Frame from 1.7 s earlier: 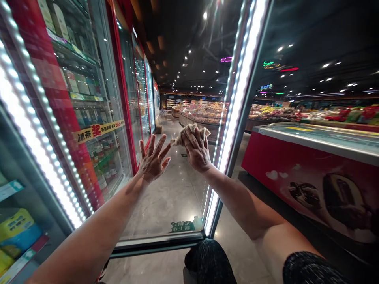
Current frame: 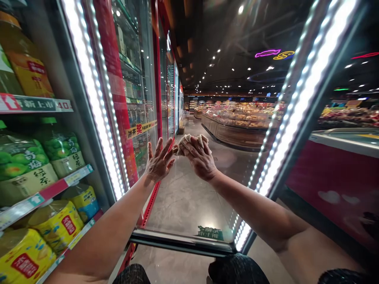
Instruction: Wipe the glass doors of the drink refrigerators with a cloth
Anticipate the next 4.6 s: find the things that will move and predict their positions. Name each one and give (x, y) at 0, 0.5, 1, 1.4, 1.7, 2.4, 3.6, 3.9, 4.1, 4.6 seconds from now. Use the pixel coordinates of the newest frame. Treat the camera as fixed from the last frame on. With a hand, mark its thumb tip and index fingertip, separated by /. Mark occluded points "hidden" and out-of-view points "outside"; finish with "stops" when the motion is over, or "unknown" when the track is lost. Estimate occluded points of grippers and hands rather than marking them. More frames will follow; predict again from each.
beige cleaning cloth: (191, 144) (178, 142) (166, 141) (156, 141) (149, 132) (134, 135) (116, 122) (117, 116) (116, 116) (132, 115)
left hand: (172, 159)/(177, 145) (160, 160)/(164, 146) (148, 159)/(152, 146) (139, 158)/(143, 146) (134, 158)/(137, 143) (121, 156)/(116, 140) (106, 150)/(105, 128) (108, 139)/(103, 115) (112, 142)/(105, 117) (116, 146)/(109, 120)
right hand: (189, 153)/(178, 144) (177, 151)/(165, 142) (166, 149)/(154, 143) (155, 150)/(142, 141) (148, 143)/(134, 133) (132, 144)/(119, 137) (111, 132)/(101, 128) (111, 128)/(104, 124) (115, 126)/(103, 122) (133, 127)/(116, 121)

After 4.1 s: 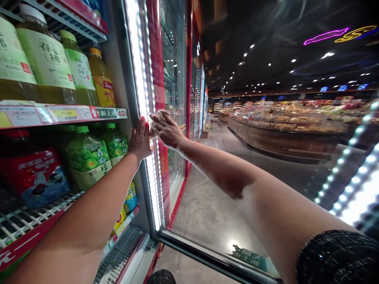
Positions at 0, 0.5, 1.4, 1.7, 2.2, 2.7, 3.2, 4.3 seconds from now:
beige cleaning cloth: (159, 121) (174, 120) (195, 124) (199, 135) (215, 135) (231, 137) (255, 134) (312, 131)
left hand: (152, 145)/(149, 122) (155, 149)/(151, 125) (163, 147)/(148, 125) (165, 145)/(148, 126) (187, 147)/(176, 126) (209, 156)/(207, 133) (212, 157)/(204, 133) (213, 157)/(204, 133)
right hand: (158, 130)/(148, 127) (174, 131)/(160, 126) (193, 137)/(181, 129) (198, 143)/(187, 136) (212, 145)/(200, 137) (228, 148)/(217, 140) (249, 148)/(239, 137) (296, 146)/(286, 131)

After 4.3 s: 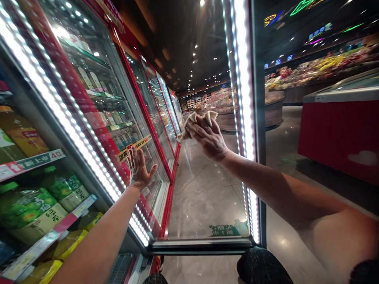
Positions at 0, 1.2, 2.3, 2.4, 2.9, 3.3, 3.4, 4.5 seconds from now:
beige cleaning cloth: (198, 125) (225, 129) (236, 91) (233, 92) (220, 110) (211, 101) (207, 111) (174, 130)
left hand: (156, 163)/(140, 147) (161, 159)/(148, 142) (173, 151)/(162, 132) (173, 150)/(163, 132) (173, 151)/(163, 133) (172, 153)/(164, 134) (172, 153)/(164, 135) (154, 148)/(150, 132)
right hand: (196, 138)/(183, 130) (227, 141)/(218, 129) (229, 108)/(221, 95) (227, 111)/(219, 97) (216, 124)/(208, 112) (207, 119)/(197, 107) (205, 124)/(194, 113) (177, 139)/(164, 134)

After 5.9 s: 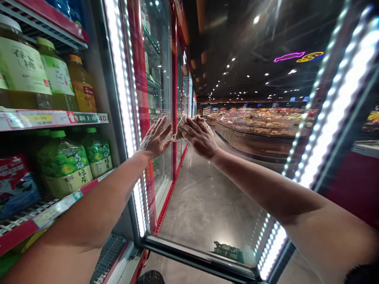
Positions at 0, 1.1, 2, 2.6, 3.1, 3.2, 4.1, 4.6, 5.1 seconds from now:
beige cleaning cloth: (189, 127) (163, 118) (143, 115) (140, 109) (147, 116) (148, 119) (162, 123) (179, 119) (196, 115)
left hand: (169, 141)/(172, 124) (147, 139)/(148, 124) (136, 147)/(128, 123) (136, 144)/(132, 124) (135, 133)/(132, 110) (138, 134)/(133, 112) (144, 144)/(133, 114) (153, 141)/(133, 113) (155, 138)/(133, 112)
right hand: (187, 135)/(175, 128) (162, 128)/(149, 120) (139, 123)/(127, 116) (134, 119)/(129, 116) (140, 120)/(132, 114) (142, 123)/(133, 118) (163, 131)/(151, 128) (180, 128)/(168, 123) (198, 127)/(185, 120)

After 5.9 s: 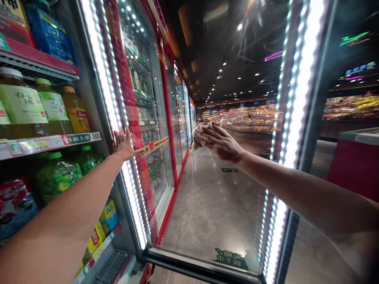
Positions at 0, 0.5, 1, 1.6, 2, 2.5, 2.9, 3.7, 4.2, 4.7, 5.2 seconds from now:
beige cleaning cloth: (206, 135) (221, 138) (233, 136) (256, 118) (259, 118) (252, 122) (256, 122) (241, 125) (218, 126) (203, 121) (188, 121)
left hand: (146, 150)/(126, 129) (147, 148)/(132, 131) (154, 153)/(133, 130) (156, 153)/(140, 130) (156, 152)/(141, 131) (156, 152)/(144, 133) (157, 152)/(142, 132) (157, 152)/(142, 132) (157, 152)/(144, 135) stops
right hand: (206, 144)/(195, 139) (222, 147)/(210, 141) (233, 146)/(220, 141) (244, 133)/(240, 122) (250, 131)/(249, 118) (244, 131)/(243, 120) (248, 133)/(245, 120) (229, 133)/(228, 123) (212, 135)/(210, 122) (197, 132)/(194, 120) (181, 133)/(179, 121)

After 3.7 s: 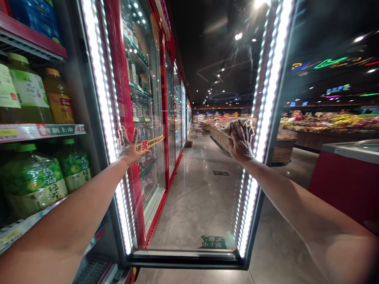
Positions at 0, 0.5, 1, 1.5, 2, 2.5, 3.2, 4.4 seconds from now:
beige cleaning cloth: (239, 129) (216, 128) (202, 122) (186, 121) (163, 124) (147, 125) (128, 121) (172, 119)
left hand: (150, 151)/(136, 128) (151, 150)/(137, 132) (150, 151)/(136, 132) (150, 150)/(137, 132) (144, 150)/(137, 134) (145, 150)/(127, 131) (146, 149)/(124, 131) (146, 150)/(139, 126)
right hand: (227, 137)/(226, 126) (210, 137)/(208, 124) (194, 133)/(192, 120) (178, 133)/(177, 120) (159, 136)/(154, 123) (144, 136)/(137, 126) (124, 132)/(118, 126) (166, 131)/(161, 119)

